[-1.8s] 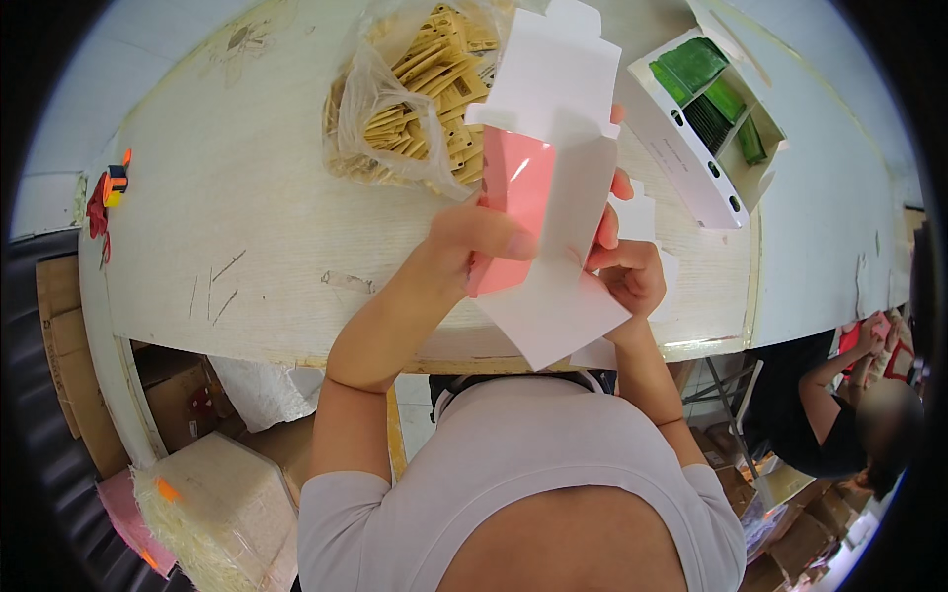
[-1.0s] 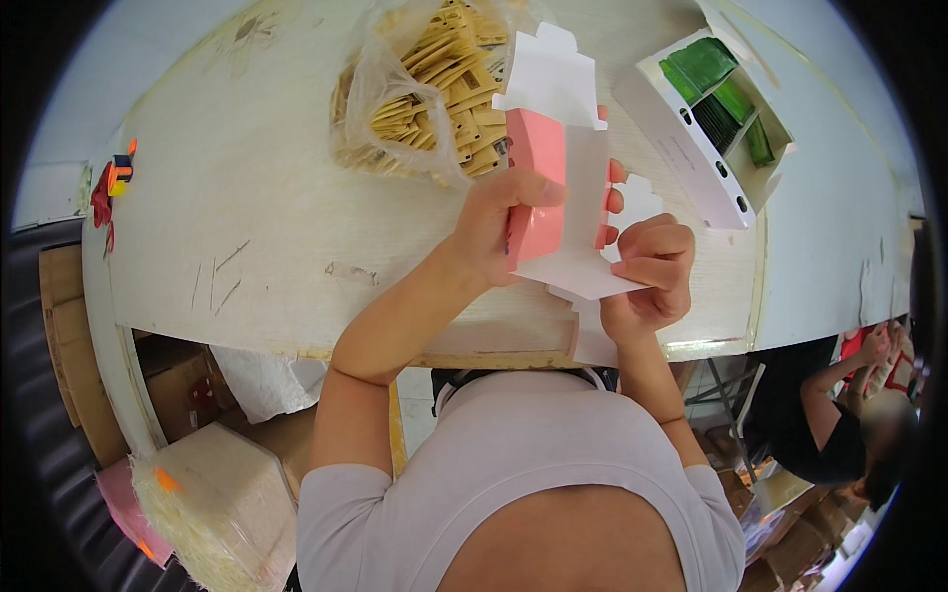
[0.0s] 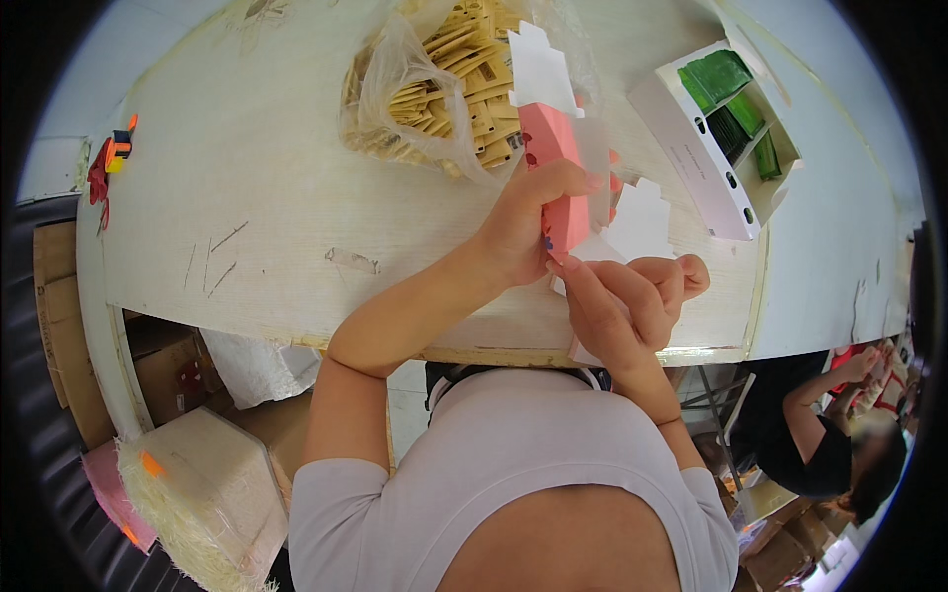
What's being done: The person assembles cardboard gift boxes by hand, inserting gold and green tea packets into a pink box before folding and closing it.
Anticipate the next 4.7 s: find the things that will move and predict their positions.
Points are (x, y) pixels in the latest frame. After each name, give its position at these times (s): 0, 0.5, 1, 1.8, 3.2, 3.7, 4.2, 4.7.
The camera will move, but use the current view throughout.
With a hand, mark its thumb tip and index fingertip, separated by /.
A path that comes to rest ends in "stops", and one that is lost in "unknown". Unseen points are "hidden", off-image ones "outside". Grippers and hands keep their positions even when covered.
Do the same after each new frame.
pink cardboard gift box: (563, 170) (566, 171) (586, 184) (584, 174) (537, 232) (336, 267) (431, 267) (608, 287)
gold tea packet: hidden hidden hidden hidden hidden hidden (560, 51) (676, 246)
left hand: (587, 179)/(600, 125) (589, 176)/(596, 129) (611, 213)/(624, 146) (536, 219)/(646, 118) (537, 287)/(589, 207) (347, 305)/(343, 214) (451, 308)/(458, 204) (606, 324)/(642, 269)
right hand: (578, 287)/(575, 263) (575, 284)/(573, 262) (563, 277)/(646, 196) (655, 255)/(738, 162) (574, 255)/(604, 219) (469, 91)/(467, 95) (597, 87)/(622, 79) (695, 226)/(699, 197)

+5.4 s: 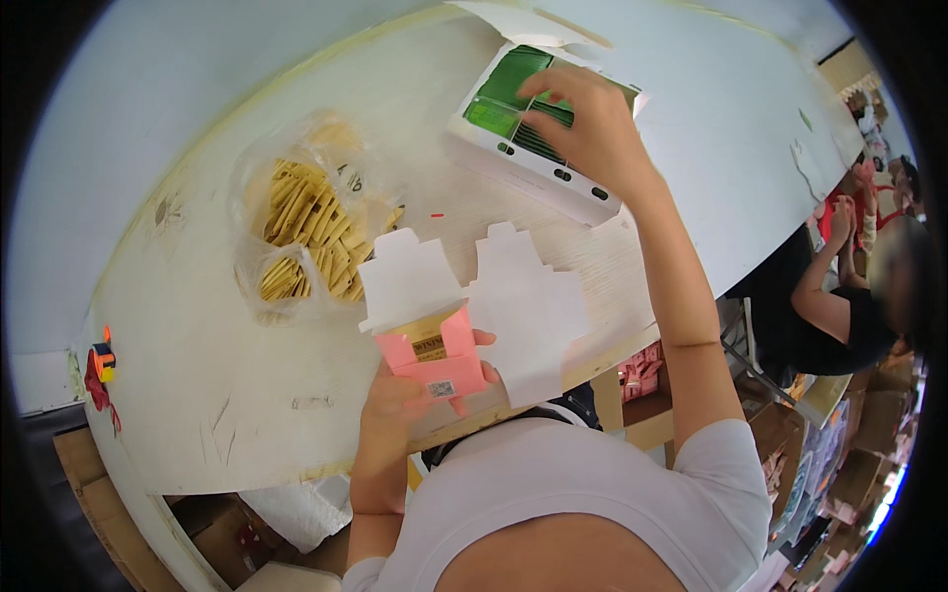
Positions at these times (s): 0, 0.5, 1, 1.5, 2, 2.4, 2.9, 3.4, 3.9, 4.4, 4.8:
pink cardboard gift box: (427, 337) (412, 339) (385, 341) (382, 335) (380, 335) (382, 331) (372, 334) (303, 382) (295, 389) (287, 400) (233, 389)
gold tea packet: (425, 342) (410, 342) (382, 348) (379, 337) (376, 338) (376, 334) (369, 336) (302, 390) (292, 394) (286, 404) (230, 392)
thin stack of green tea packets: (601, 112) (602, 109) (716, 82) (751, 185) (752, 115) stops
thick stack of green tea packets: (545, 124) (545, 124) (545, 124) (545, 124) (547, 116) (551, 107) (657, 68) (754, 152) (808, 103) stops
left hand: (423, 385)/(460, 308) (409, 386)/(442, 303) (380, 388)/(407, 303) (385, 379)/(403, 295) (387, 381)/(404, 301) (386, 377)/(398, 298) (376, 372)/(394, 300) (304, 429)/(316, 332) (311, 431)/(303, 342) (304, 439)/(294, 352) (257, 419)/(228, 344)
right hand: (534, 116)/(533, 95) (627, 120)/(621, 116) (716, 92)/(724, 101) (734, 170)/(739, 170) (552, 128)/(556, 100) (564, 106)/(554, 99) (676, 81)/(672, 84) (763, 159)/(765, 157) (387, 233)/(349, 232) (336, 225)/(284, 217) (320, 226)/(283, 230)

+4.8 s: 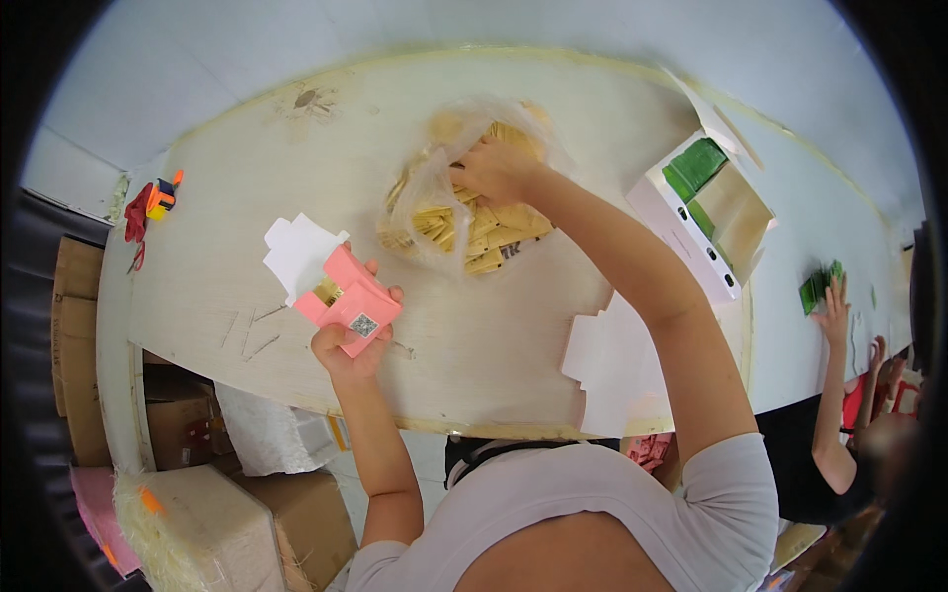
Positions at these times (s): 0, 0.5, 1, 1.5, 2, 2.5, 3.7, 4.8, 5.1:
pink cardboard gift box: (333, 292) (364, 267) (367, 269) (332, 276) (332, 314) (484, 337) (499, 333) (576, 343) (566, 362)
gold tea packet: (327, 293) (359, 265) (360, 264) (393, 287) (432, 313) (477, 343) (494, 334) (577, 347) (572, 366)
bunch of gold tea packets: (481, 155) (469, 157) (576, 186) (836, 297) (864, 305) stops
stack of flat white box blanks: (618, 360) (618, 360) (618, 360) (618, 360) (618, 360) (623, 355) (801, 382) (844, 344) (844, 344)
left hand: (347, 333)/(349, 248) (372, 306)/(385, 238) (367, 304)/(376, 238) (337, 320)/(338, 241) (341, 358)/(335, 283) (467, 365)/(512, 307) (488, 371)/(521, 305) (576, 392)/(606, 328) (556, 414)/(597, 341)
right hand: (477, 196)/(444, 180) (454, 187)/(434, 179) (554, 192)/(544, 180) (838, 297)/(831, 293) (830, 326)/(835, 326) (656, 403)/(672, 354) (808, 387)/(810, 373) (683, 401)/(694, 391) (601, 388)/(625, 366)

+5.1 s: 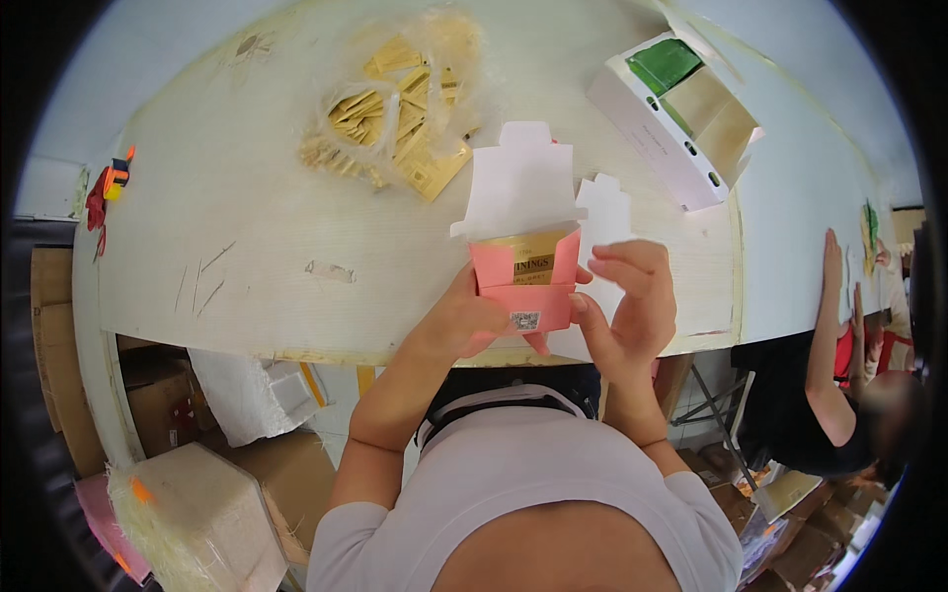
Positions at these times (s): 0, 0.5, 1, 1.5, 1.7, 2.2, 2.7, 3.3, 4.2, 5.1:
pink cardboard gift box: (523, 259) (523, 271) (531, 293) (540, 285) (545, 283) (542, 277) (538, 282) (556, 279) (561, 307) (537, 289)
gold tea packet: (530, 263) (527, 275) (535, 306) (534, 292) (536, 289) (544, 292) (537, 293) (563, 284) (572, 309) (535, 295)
left hand: (514, 323)/(561, 235) (516, 327)/(558, 256) (524, 348)/(565, 283) (514, 336)/(556, 256) (521, 331)/(559, 253) (523, 339)/(583, 273) (507, 336)/(590, 285) (544, 328)/(586, 273) (542, 347)/(593, 301) (506, 335)/(579, 292)
right hand: (571, 290)/(597, 256) (562, 290)/(595, 228) (600, 274)/(603, 246) (587, 263)/(592, 243) (592, 262)/(603, 248) (603, 253)/(608, 249) (594, 263)/(600, 226) (616, 236)/(613, 213) (588, 275)/(576, 247) (601, 261)/(596, 251)

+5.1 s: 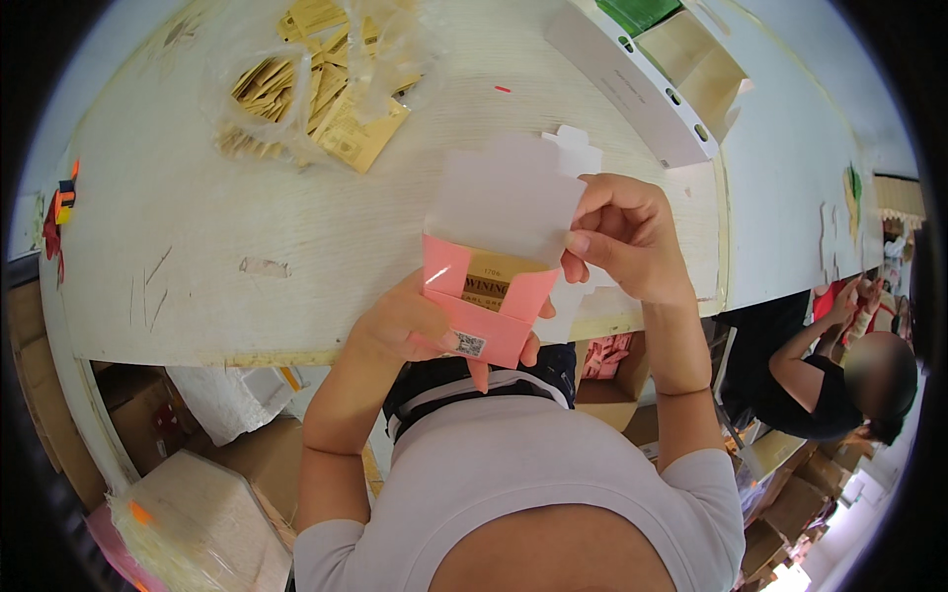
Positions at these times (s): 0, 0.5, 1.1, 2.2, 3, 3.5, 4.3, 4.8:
pink cardboard gift box: (489, 277) (484, 264) (491, 263) (464, 293) (478, 294) (525, 282) (504, 289) (488, 275)
gold tea packet: (487, 284) (483, 271) (494, 260) (466, 296) (469, 309) hidden hidden (488, 291)
left hand: (453, 339)/(542, 274) (460, 327)/(530, 263) (477, 321)/(536, 240) (428, 360)/(485, 224) (453, 369)/(500, 244) (482, 337)/(531, 226) (473, 341)/(532, 237) (453, 347)/(505, 251)
right hand: (568, 238)/(561, 227) (535, 233)/(554, 223) (522, 225)/(542, 186) (556, 269)/(559, 252) (557, 259)/(562, 251) (559, 256)/(562, 229) (555, 246)/(554, 247) (582, 230)/(557, 221)

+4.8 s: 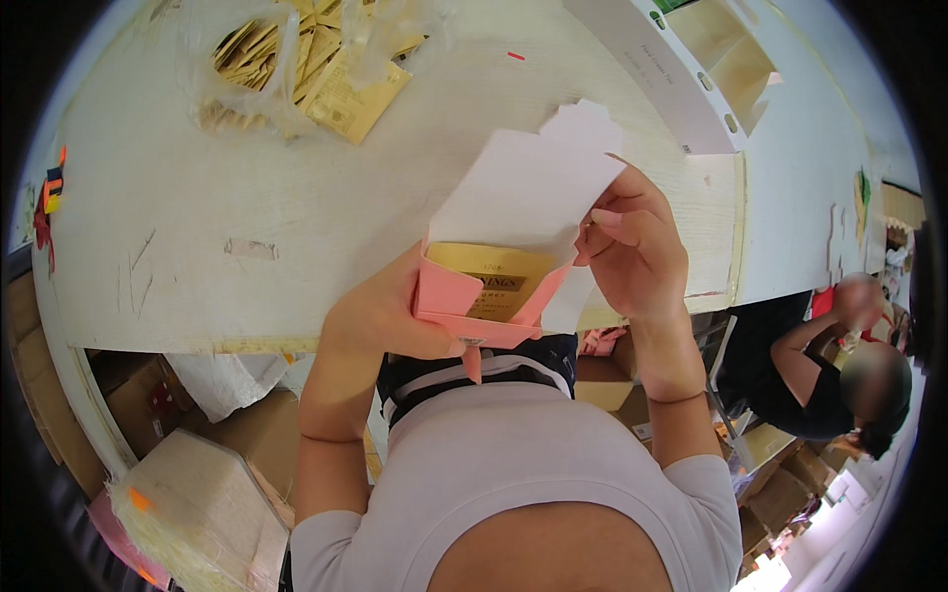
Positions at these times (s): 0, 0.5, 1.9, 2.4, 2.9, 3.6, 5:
pink cardboard gift box: (496, 266) (494, 264) (523, 291) (494, 252) (435, 173) (420, 174) (441, 192)
gold tea packet: (495, 283) (506, 251) hidden (493, 271) (433, 189) (419, 187) (448, 209)
handful of green tea packets: hidden hidden hidden outside outside outside (556, 32)
left hand: (456, 345)/(514, 237) (475, 307)/(539, 233) (533, 333)/(569, 245) (487, 330)/(514, 223) (441, 234)/(467, 144) (433, 235)/(451, 144) (453, 270)/(475, 163)
right hand: (604, 222)/(577, 210) (568, 242)/(518, 183) (563, 276)/(581, 247) (732, 107)/(725, 66) (633, 14)/(660, 4) outside/(671, 14) (577, 27)/(612, 14)

